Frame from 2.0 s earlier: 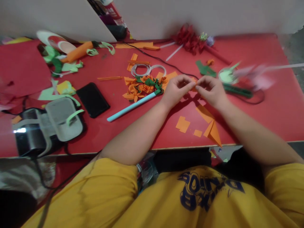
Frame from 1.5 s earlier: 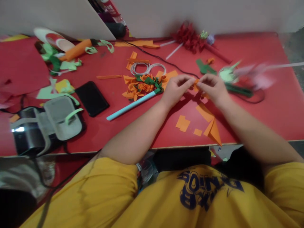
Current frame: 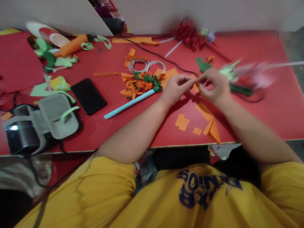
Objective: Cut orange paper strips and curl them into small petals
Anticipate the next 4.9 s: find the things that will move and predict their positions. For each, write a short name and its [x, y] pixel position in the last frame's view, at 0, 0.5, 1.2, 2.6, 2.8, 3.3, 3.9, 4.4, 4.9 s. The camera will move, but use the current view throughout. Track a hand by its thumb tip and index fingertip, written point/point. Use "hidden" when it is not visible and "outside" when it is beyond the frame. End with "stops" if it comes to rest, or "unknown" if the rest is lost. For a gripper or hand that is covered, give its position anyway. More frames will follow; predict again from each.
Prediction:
left hand: [198, 79]/[193, 84] [198, 77]/[193, 84] [201, 84]/[194, 83] [197, 89]/[193, 86] [197, 86]/[194, 86] [197, 86]/[193, 85] [194, 87]/[191, 87] [197, 90]/[192, 89] [197, 87]/[194, 87]

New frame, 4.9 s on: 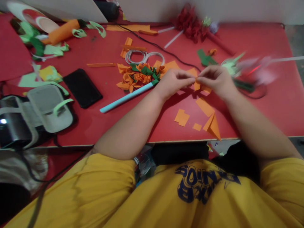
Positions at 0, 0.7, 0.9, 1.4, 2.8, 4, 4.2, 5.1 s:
small orange paper piece: [196, 81] [197, 81] [197, 81] [197, 81] [197, 85] [195, 76] stops
left hand: [198, 81]/[195, 81] [199, 79]/[194, 84] [198, 78]/[193, 84] [197, 79]/[194, 83] [200, 84]/[194, 84] [196, 70]/[190, 75] [195, 72]/[189, 75] [197, 72]/[192, 80]
right hand: [192, 81]/[199, 78] [191, 81]/[200, 76] [191, 82]/[200, 76] [192, 82]/[201, 76] [190, 88]/[198, 72] [190, 83]/[198, 81] [193, 79]/[199, 77] [192, 79]/[198, 77]

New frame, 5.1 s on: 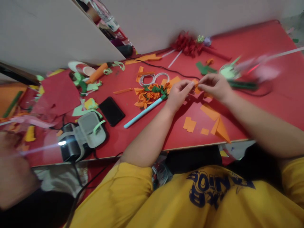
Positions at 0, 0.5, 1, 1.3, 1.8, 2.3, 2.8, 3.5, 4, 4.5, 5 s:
right hand: [193, 88]/[199, 85] [194, 88]/[196, 86] [195, 87]/[196, 85] [194, 86]/[196, 85] [194, 87]/[195, 86] [194, 87]/[195, 85] [194, 87]/[195, 85] [194, 86]/[195, 85] [194, 88]/[198, 86] [196, 89]/[196, 88] [199, 86]/[193, 88]

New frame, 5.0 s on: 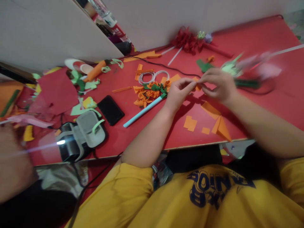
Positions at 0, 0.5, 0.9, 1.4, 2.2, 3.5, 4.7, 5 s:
small orange paper piece: [197, 83] [197, 85] [198, 85] [199, 85] [196, 82] [200, 96] stops
left hand: [198, 81]/[196, 85] [199, 82]/[196, 86] [200, 83]/[198, 86] [202, 84]/[198, 89] [196, 77]/[192, 83] [196, 96]/[197, 96] [194, 95]/[197, 97] [193, 96]/[196, 97]
right hand: [199, 85]/[194, 86] [197, 85]/[196, 85] [194, 84]/[198, 85] [194, 87]/[199, 86] [192, 87]/[200, 86] [204, 95]/[202, 96] stops

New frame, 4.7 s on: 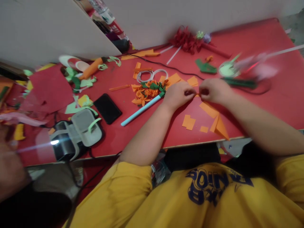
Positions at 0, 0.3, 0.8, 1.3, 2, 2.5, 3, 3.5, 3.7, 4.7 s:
small orange paper piece: [198, 95] [197, 95] [196, 95] [198, 87] stops
left hand: [193, 94]/[195, 96] [191, 95]/[194, 96] [190, 94]/[193, 96] [197, 85]/[195, 94] [199, 83]/[196, 91] [198, 84]/[196, 89] [199, 85]/[196, 89] [199, 83]/[196, 89] [197, 81]/[196, 89] [199, 85]/[197, 89]
right hand: [203, 95]/[201, 95] [202, 95]/[202, 97] [204, 95]/[202, 98] [201, 89]/[199, 90] [197, 86]/[196, 86] [194, 88]/[198, 88] [196, 87]/[197, 87] stops

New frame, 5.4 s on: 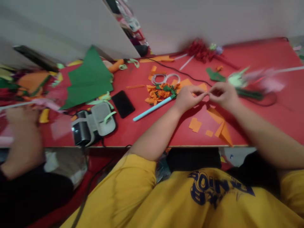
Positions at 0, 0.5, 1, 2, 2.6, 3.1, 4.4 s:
small orange paper piece: [208, 94] [208, 91] [205, 90] [225, 86] [223, 86] [217, 88] [215, 92]
left hand: [208, 93]/[207, 95] [208, 92]/[207, 94] [203, 93]/[204, 92] [199, 92]/[199, 94] [203, 95]/[202, 96] [217, 91]/[214, 84] [215, 91]/[215, 91]
right hand: [207, 95]/[209, 96] [209, 92]/[209, 95] [210, 91]/[210, 92] [225, 87]/[225, 88] [223, 89]/[224, 88] [219, 89]/[221, 90] [213, 95]/[217, 95]

